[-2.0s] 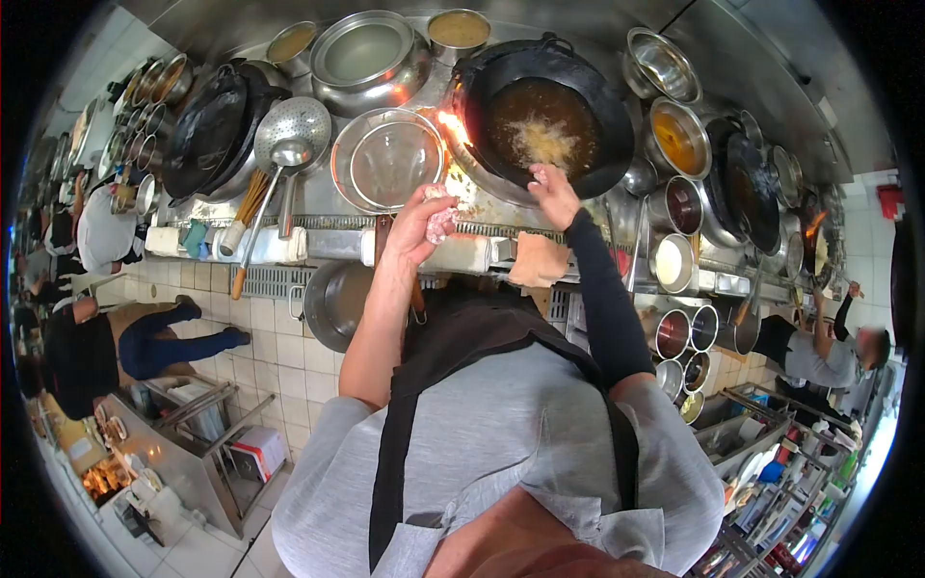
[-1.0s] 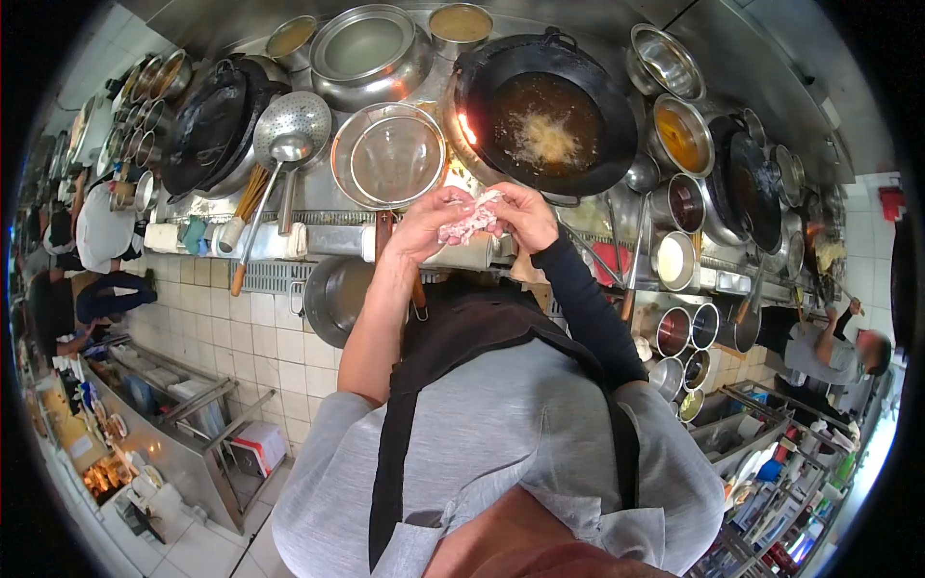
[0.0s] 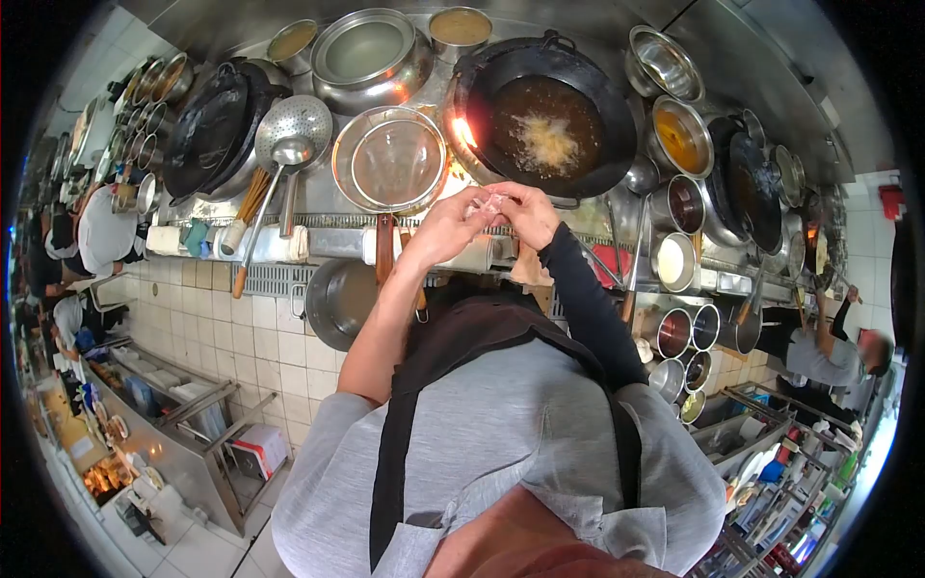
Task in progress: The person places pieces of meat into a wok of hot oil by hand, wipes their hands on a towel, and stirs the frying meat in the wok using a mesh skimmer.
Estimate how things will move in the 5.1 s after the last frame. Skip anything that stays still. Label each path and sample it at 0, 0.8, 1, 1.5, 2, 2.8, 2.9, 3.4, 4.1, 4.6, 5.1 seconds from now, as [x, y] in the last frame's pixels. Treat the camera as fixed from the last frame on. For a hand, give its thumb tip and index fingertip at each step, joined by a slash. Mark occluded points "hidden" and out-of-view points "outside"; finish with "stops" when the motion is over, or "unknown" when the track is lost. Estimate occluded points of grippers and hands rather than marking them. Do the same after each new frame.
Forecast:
handful of floured raw meat: [486, 210] [441, 220] [442, 218] [442, 221] [468, 206] [471, 196] [472, 198] [479, 204] stops
floured meat piece: hidden [528, 187] [527, 182] [576, 172] hidden hidden hidden hidden hidden hidden hidden
left hand: [491, 214]/[488, 198] [435, 193]/[450, 196] [442, 196]/[450, 194] [446, 198]/[450, 191] [474, 204]/[467, 188] [468, 205]/[461, 190] [471, 205]/[464, 190] [468, 203]/[465, 187] [472, 196]/[479, 190] [480, 201]/[482, 193] [470, 197]/[472, 188]
right hand: [494, 201]/[484, 191] [525, 183]/[517, 184] [521, 184]/[517, 182] [573, 180]/[576, 164] [474, 225]/[472, 202] [486, 208]/[483, 186] [485, 205]/[482, 188] [513, 194]/[502, 189] [497, 204]/[490, 195] [506, 193]/[501, 198] [516, 191]/[509, 196]

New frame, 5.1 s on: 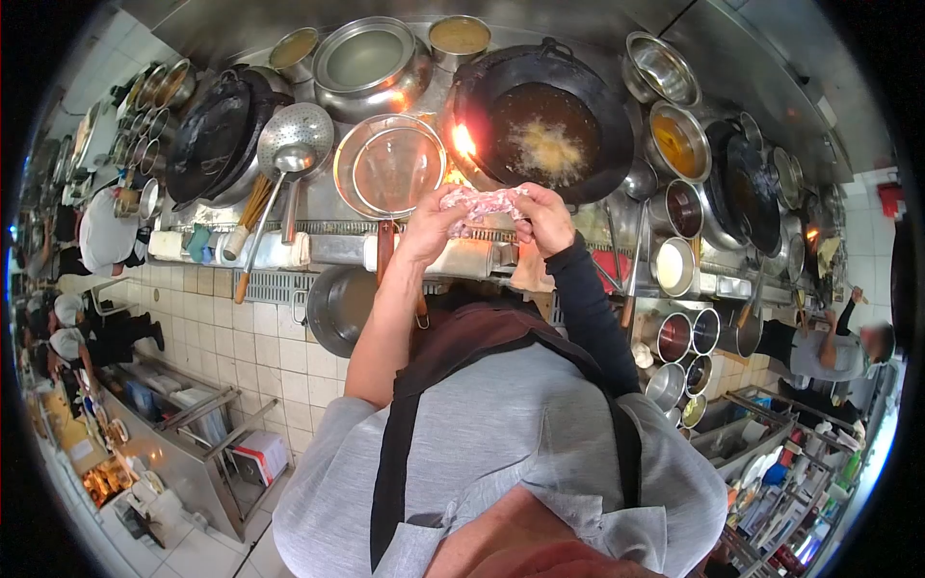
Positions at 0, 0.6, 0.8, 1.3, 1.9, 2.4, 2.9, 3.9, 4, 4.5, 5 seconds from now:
handful of floured raw meat: [484, 207] [478, 207] [478, 207] [457, 207] [457, 204] [436, 226] [435, 229] [448, 208] [444, 211] [462, 206] [469, 210]
floured meat piece: hidden hidden hidden [520, 203] [509, 206] [522, 195] [552, 182] [510, 160] [499, 132] stops
left hand: [469, 203]/[471, 194] [479, 207]/[483, 194] [481, 207]/[485, 194] [473, 208]/[472, 195] [477, 208]/[469, 199] [444, 207]/[442, 205] [441, 200]/[439, 202] [441, 210]/[443, 191] [442, 208]/[440, 191] [466, 202]/[465, 194] [462, 200]/[469, 195]
right hand: [514, 196]/[507, 201] [497, 211]/[494, 202] [505, 201]/[508, 183] [515, 199]/[507, 192] [503, 205]/[495, 199] [519, 199]/[512, 193] [543, 190]/[534, 179] [523, 172]/[523, 157] [507, 178]/[506, 163] [482, 213]/[478, 207] [478, 218]/[476, 203]

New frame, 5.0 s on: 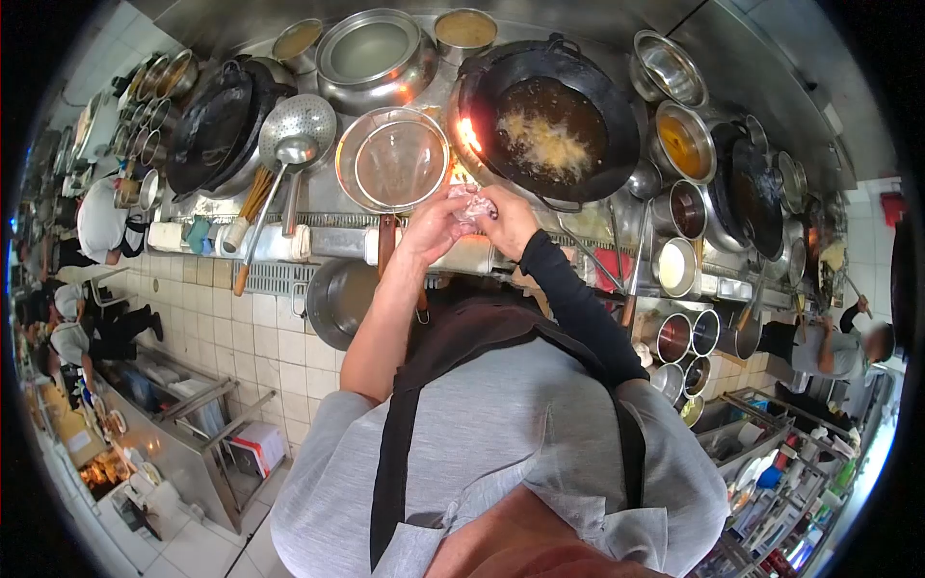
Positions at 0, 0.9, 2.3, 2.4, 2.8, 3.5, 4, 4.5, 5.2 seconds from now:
handful of floured raw meat: [473, 207] [477, 202] [484, 197] [468, 201] [451, 203] [450, 213] [462, 210] [489, 215] [486, 214]
floured meat piece: hidden hidden hidden [503, 200] [528, 195] [524, 146] [519, 110] hidden hidden
left hand: [466, 197]/[473, 191] [478, 208]/[479, 189] [487, 205]/[481, 194] [491, 207]/[482, 197] [470, 205]/[463, 192] [440, 197]/[447, 193] [466, 204]/[460, 199] [472, 210]/[479, 198] [490, 211]/[490, 206]
right hand: [482, 215]/[480, 199] [497, 210]/[481, 183] [500, 202]/[490, 193] [493, 201]/[488, 196] [521, 193]/[515, 191] [546, 185]/[539, 159] [472, 221]/[464, 193] [509, 210]/[495, 199] [508, 209]/[502, 202]

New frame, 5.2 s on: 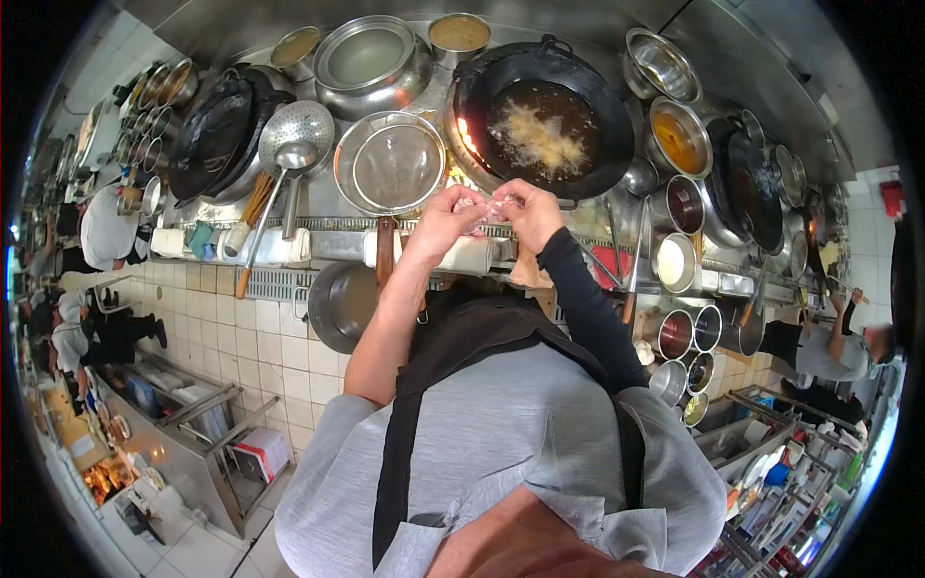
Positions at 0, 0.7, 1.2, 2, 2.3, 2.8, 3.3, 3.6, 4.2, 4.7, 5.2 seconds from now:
handful of floured raw meat: [480, 211] [458, 216] [450, 214] [453, 204] [477, 196] [482, 200] [480, 204] [480, 206] [473, 210] [454, 211] [485, 206]
floured meat piece: hidden [516, 203] [539, 179] hidden hidden hidden hidden hidden hidden hidden hidden
left hand: [483, 208]/[483, 203] [464, 200]/[462, 198] [448, 195]/[453, 195] [465, 200]/[459, 195] [473, 199]/[474, 190] [474, 205]/[475, 205] [470, 198]/[477, 195] [479, 210]/[477, 208] [453, 202]/[452, 199] [458, 200]/[459, 198] [474, 192]/[486, 192]
right hand: [501, 205]/[495, 198] [515, 197]/[509, 191] [535, 180]/[532, 171] [469, 208]/[468, 194] [483, 199]/[478, 197] [494, 186]/[488, 185] [496, 197]/[488, 183] [495, 206]/[491, 198] [501, 217]/[489, 211] [514, 196]/[510, 196] [536, 203]/[529, 203]

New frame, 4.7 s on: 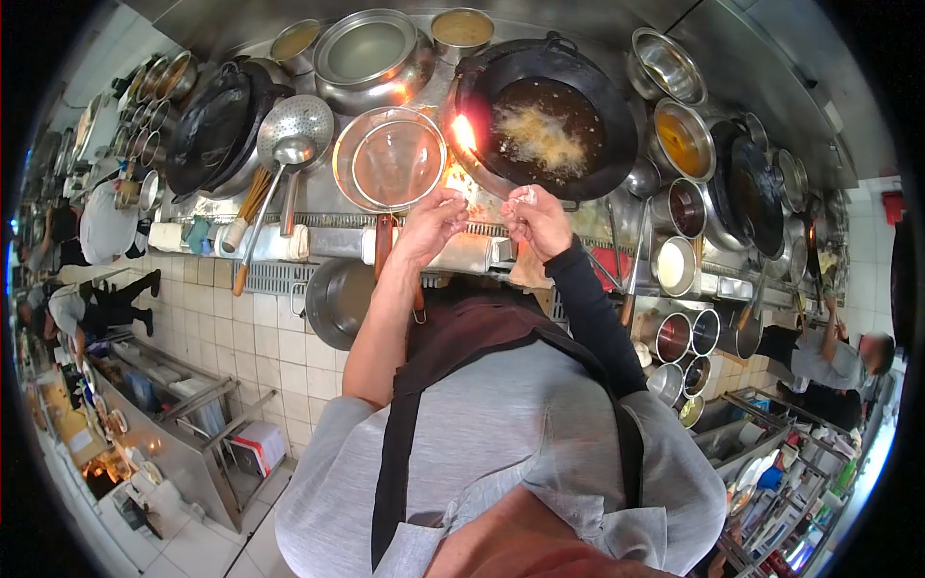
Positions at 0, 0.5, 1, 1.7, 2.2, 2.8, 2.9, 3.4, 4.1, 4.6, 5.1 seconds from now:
handful of floured raw meat: [454, 212] [485, 209] [514, 197] hidden hidden hidden hidden hidden hidden hidden hidden
floured meat piece: [525, 198] [533, 214] [581, 194] hidden hidden hidden hidden hidden hidden hidden hidden
left hand: [458, 202]/[460, 199] [475, 194]/[487, 194] [528, 200]/[514, 193] [353, 247]/[354, 245] [310, 245]/[313, 244] [301, 161]/[302, 164] [301, 139]/[305, 142] [314, 90]/[317, 93] [303, 108]/[303, 106] [307, 96]/[312, 105] [307, 103]/[316, 121]
right hand: [515, 199]/[511, 198] [538, 207]/[530, 206] [580, 200]/[579, 187] [522, 219]/[517, 200] [345, 133]/[344, 130] [347, 67]/[352, 66] [356, 68]/[360, 66] [336, 75]/[340, 73] [321, 82]/[326, 83] [309, 99]/[311, 100] [297, 97]/[301, 105]

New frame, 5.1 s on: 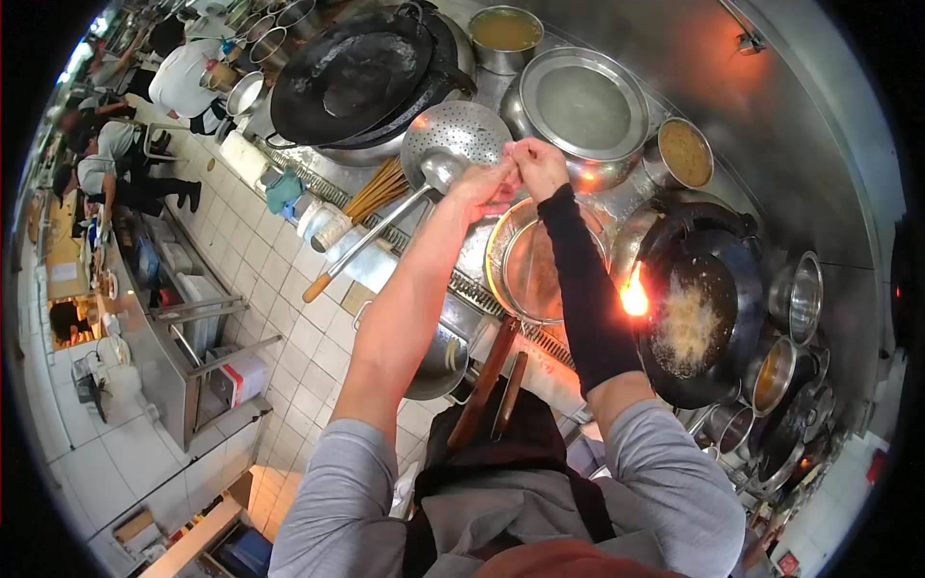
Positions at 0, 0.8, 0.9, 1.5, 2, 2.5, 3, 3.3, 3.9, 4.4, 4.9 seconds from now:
left hand: [512, 156]/[508, 182] [486, 144]/[495, 157] [483, 147]/[496, 154] [502, 203]/[505, 186] [494, 186]/[497, 180] [503, 232]/[510, 194] [497, 241]/[514, 213] [489, 245]/[504, 223] [488, 206]/[481, 184] [494, 199]/[496, 181] [498, 247]/[483, 232]
right hand: [509, 146]/[506, 158] [561, 135]/[564, 135] [535, 145]/[534, 149] [489, 161]/[486, 180] [489, 177]/[480, 177] [511, 186]/[507, 187] [504, 188]/[502, 190] [486, 189]/[490, 186] [561, 123]/[565, 127] [538, 205]/[540, 182] [581, 461]/[579, 460]

